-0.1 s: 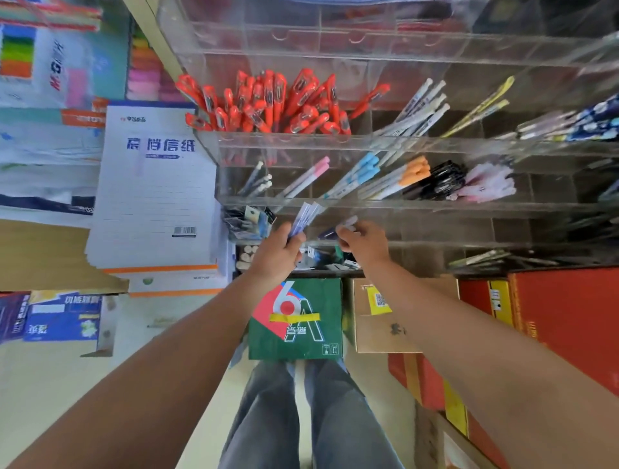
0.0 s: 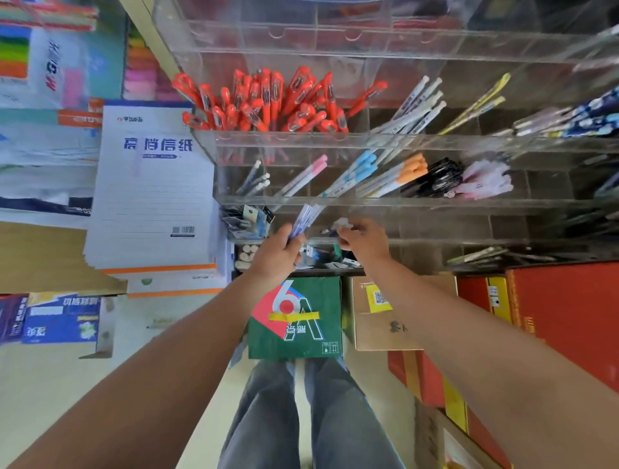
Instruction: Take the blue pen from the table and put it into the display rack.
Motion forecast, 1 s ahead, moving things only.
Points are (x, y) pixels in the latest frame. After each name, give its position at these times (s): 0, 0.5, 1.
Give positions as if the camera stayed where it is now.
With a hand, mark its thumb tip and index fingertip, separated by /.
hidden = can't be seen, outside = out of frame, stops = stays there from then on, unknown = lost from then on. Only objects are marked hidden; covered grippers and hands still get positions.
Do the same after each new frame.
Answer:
bunch of pale blue and white pens: (305, 219) (342, 228) (342, 229)
dark blue pen: (339, 226) (349, 243) (361, 216)
left hand: (302, 235)/(303, 242) (341, 255)/(336, 262) (324, 253)/(319, 219)
right hand: (335, 227)/(342, 225) (340, 236)/(341, 237) (376, 207)/(382, 211)

